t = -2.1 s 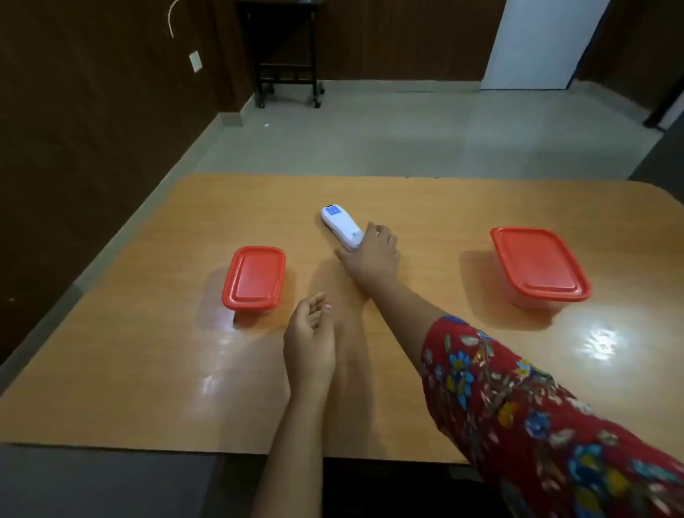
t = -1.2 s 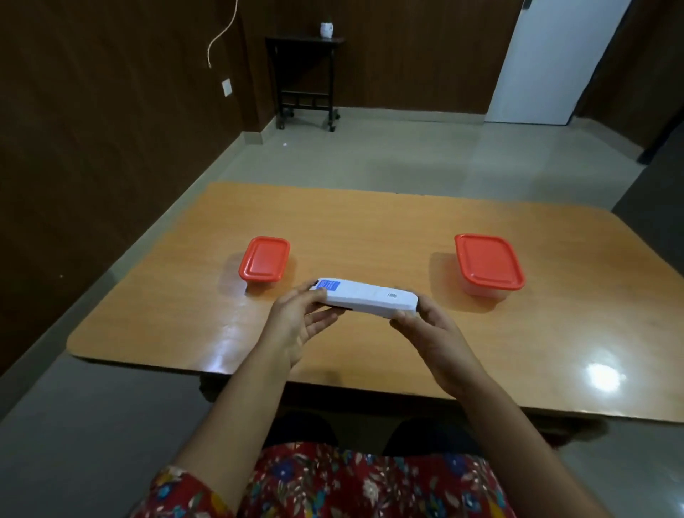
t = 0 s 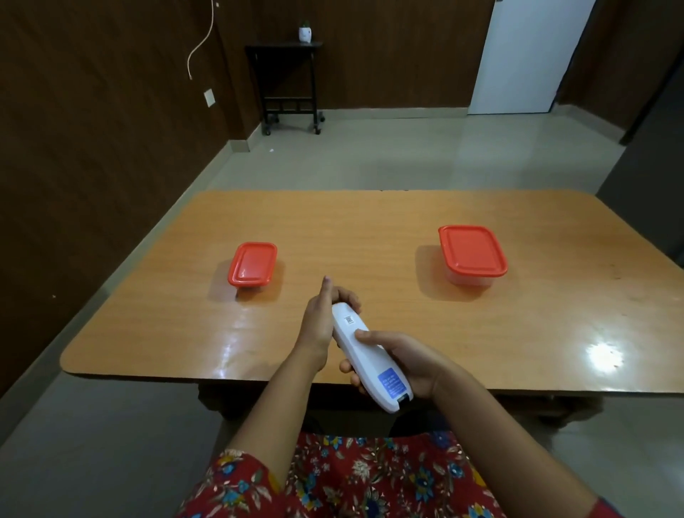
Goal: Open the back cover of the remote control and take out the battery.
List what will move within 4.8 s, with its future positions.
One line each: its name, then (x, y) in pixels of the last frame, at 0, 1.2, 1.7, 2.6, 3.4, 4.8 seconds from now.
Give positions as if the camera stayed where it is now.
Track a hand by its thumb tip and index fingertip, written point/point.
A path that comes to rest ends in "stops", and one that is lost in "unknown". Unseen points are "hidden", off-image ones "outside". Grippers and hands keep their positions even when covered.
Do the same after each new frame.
white remote control: (370, 357) (351, 321) (345, 319) (334, 319) (334, 316) (327, 318)
white battery cover: (349, 326) (382, 313) (366, 326) (393, 293) (383, 291) (383, 291)
blue battery: hidden hidden hidden (347, 332) (344, 341) (374, 297)
blue battery: hidden hidden hidden (354, 329) (352, 341) (341, 334)
left hand: (328, 275)/(356, 307) (323, 323)/(320, 324) (334, 315)/(335, 311) (320, 312)/(324, 305) (326, 320)/(337, 314) (315, 318)/(323, 310)
right hand: (350, 337)/(338, 351) (366, 317)/(365, 315) (359, 343)/(371, 331) (386, 301)/(402, 287) (332, 346)/(338, 328) (376, 300)/(384, 302)

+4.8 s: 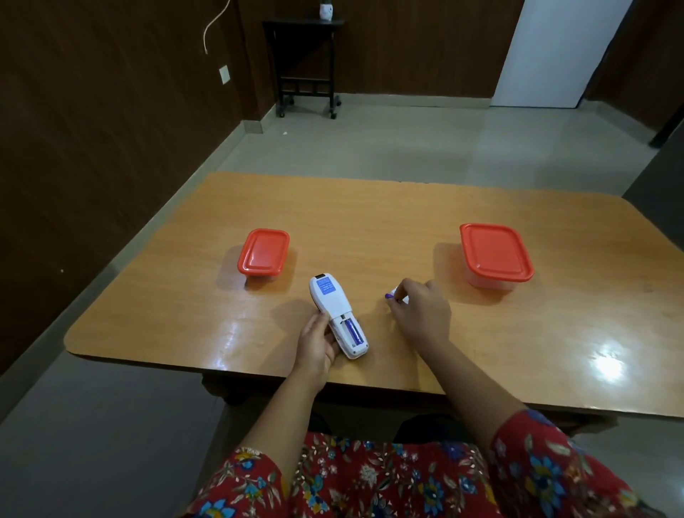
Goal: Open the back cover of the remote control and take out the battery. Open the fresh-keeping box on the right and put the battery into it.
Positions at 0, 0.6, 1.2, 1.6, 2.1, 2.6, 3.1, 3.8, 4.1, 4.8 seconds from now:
white remote control: (339, 314) (340, 311) (340, 315) (343, 317) (343, 318) (337, 310) (337, 313) (337, 314) (344, 307) (361, 285)
blue battery: (353, 331) (350, 332) (351, 336) (353, 336) (352, 337) (347, 332) (365, 317) (385, 297) stops
right hand: (392, 299)/(400, 300) (359, 339)/(356, 304) (354, 338)/(361, 322) (358, 337)/(362, 325) (353, 349)/(370, 332) (338, 341)/(348, 323) (368, 321)/(366, 313) (386, 298)/(393, 303) (344, 336)/(355, 312) (394, 285)/(404, 283)

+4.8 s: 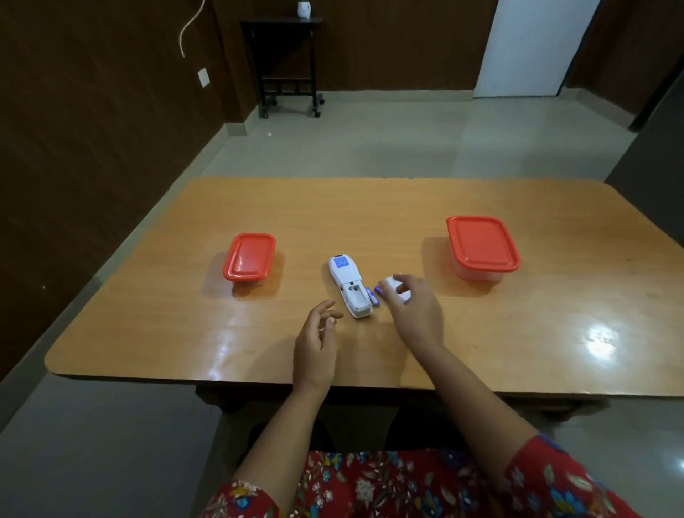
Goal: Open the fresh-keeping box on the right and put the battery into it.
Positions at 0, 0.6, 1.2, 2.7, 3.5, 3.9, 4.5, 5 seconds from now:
blue battery: (379, 290) (379, 290) (379, 290) (379, 290) (379, 290) (379, 290) (408, 288) (438, 285)
blue battery: (372, 297) (372, 297) (372, 297) (372, 297) (372, 297) (372, 297) (373, 298) (425, 286)
large clear plastic box: (479, 272) (483, 279) (487, 336) (494, 314) (494, 308) stops
large red lid: (482, 244) (487, 249) (486, 307) (558, 254) (576, 296) (570, 297) stops
left hand: (329, 318)/(334, 300) (359, 327)/(368, 310) (444, 361)/(427, 305) (484, 350)/(444, 291) (435, 337)/(418, 294) (345, 327)/(338, 304) (345, 326)/(337, 305) (366, 321)/(356, 291)
right hand: (383, 283)/(393, 280) (515, 270)/(515, 272) (521, 285)/(523, 276) (595, 249)/(562, 241) (563, 295)/(578, 299) (406, 298)/(401, 286) (378, 294)/(381, 288) (435, 290)/(431, 283)

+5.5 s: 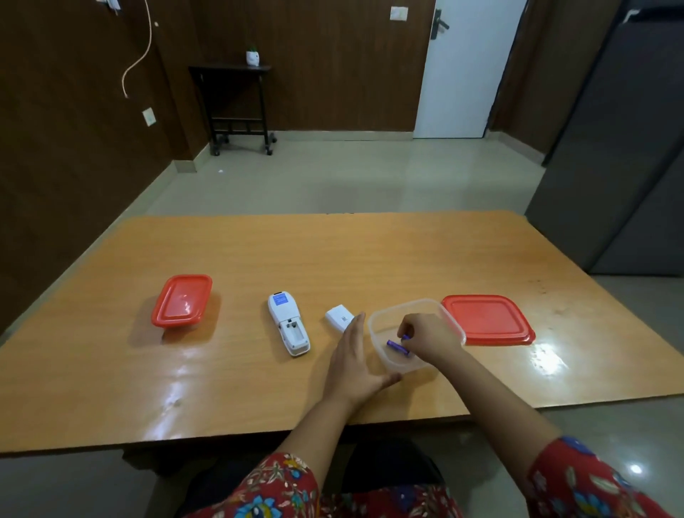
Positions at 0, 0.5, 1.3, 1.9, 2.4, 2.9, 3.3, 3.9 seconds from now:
blue battery: (406, 339) (400, 356) (400, 356) hidden hidden hidden hidden hidden
large clear plastic box: (411, 336) (417, 336) (411, 333) (409, 353) (409, 353) (411, 354) (413, 361) (413, 364)
large red lid: (487, 319) (481, 318) (462, 281) (410, 323) (405, 327) (406, 333) (410, 341) (410, 341)
left hand: (403, 373)/(361, 311) (402, 372)/(379, 319) (396, 368)/(371, 318) (358, 360)/(361, 324) (358, 342)/(360, 327) (357, 320)/(361, 329) (364, 311)/(362, 329) (355, 319)/(360, 337)
right hand: (411, 338)/(401, 335) (493, 307)/(505, 295) (492, 285)/(483, 275) (451, 313)/(451, 302) (445, 309)/(441, 297) (438, 298)/(442, 310) (438, 303)/(446, 323) (451, 305)/(453, 326)

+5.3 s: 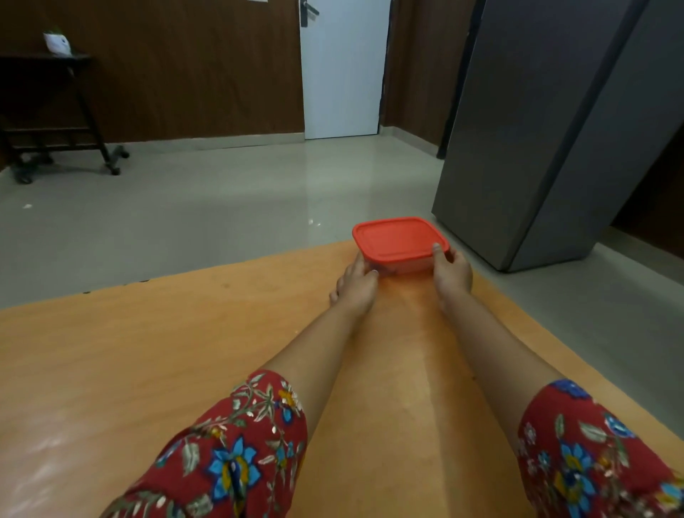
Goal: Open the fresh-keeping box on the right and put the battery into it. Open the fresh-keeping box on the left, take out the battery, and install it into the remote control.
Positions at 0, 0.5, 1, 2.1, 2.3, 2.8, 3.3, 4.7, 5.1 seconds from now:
large red lid: (400, 238) (384, 247) stops
left hand: (375, 270)/(364, 248) (346, 321)/(359, 304) unknown
right hand: (435, 243)/(437, 247) (411, 333)/(397, 328) unknown

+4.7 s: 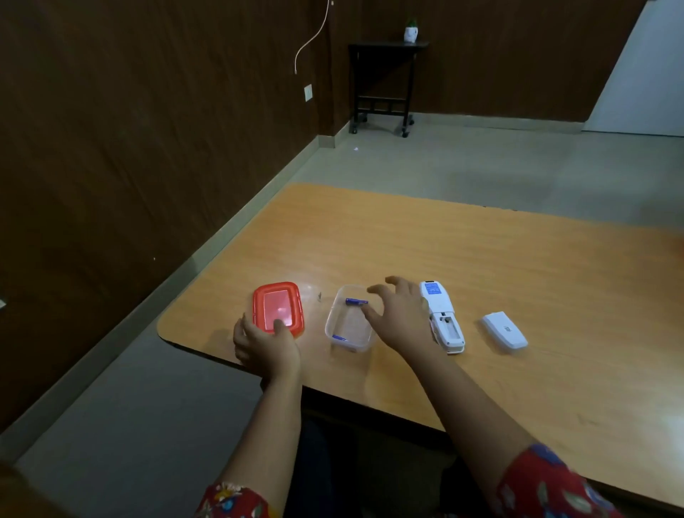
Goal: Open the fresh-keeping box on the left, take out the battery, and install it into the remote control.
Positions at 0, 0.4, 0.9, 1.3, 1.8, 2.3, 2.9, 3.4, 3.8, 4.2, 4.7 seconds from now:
white remote control: (442, 316) (442, 316) (442, 316) (442, 304) (421, 293) (407, 291) (407, 285) (403, 288) (384, 293) (298, 279) (311, 280)
blue battery: (356, 302) (357, 310) (481, 310) (468, 322) (480, 302) (493, 284) (423, 308) (412, 315) (393, 315) (315, 299) (326, 297)
blue battery: (339, 339) (339, 339) (339, 339) (339, 339) (339, 339) (339, 339) (339, 339) (339, 339) (339, 339) (339, 339) (347, 326)
left hand: (276, 322)/(245, 316) (308, 307)/(309, 288) (391, 302)/(399, 293) (413, 303)/(414, 298) (413, 289)/(431, 283) (400, 285)/(414, 277) (401, 284)/(419, 284) (395, 285)/(410, 283) (374, 287)/(394, 287) (290, 278)/(303, 274) (303, 277)/(313, 275)
right hand: (364, 301)/(371, 282) (356, 305)/(358, 297) (474, 309)/(463, 306) (439, 320)/(453, 330) (469, 302)/(470, 290) (490, 285)/(476, 281) (417, 315)/(426, 305) (442, 319)/(414, 295) (429, 333)/(396, 298) (369, 309)/(362, 300) (344, 321)/(349, 317)

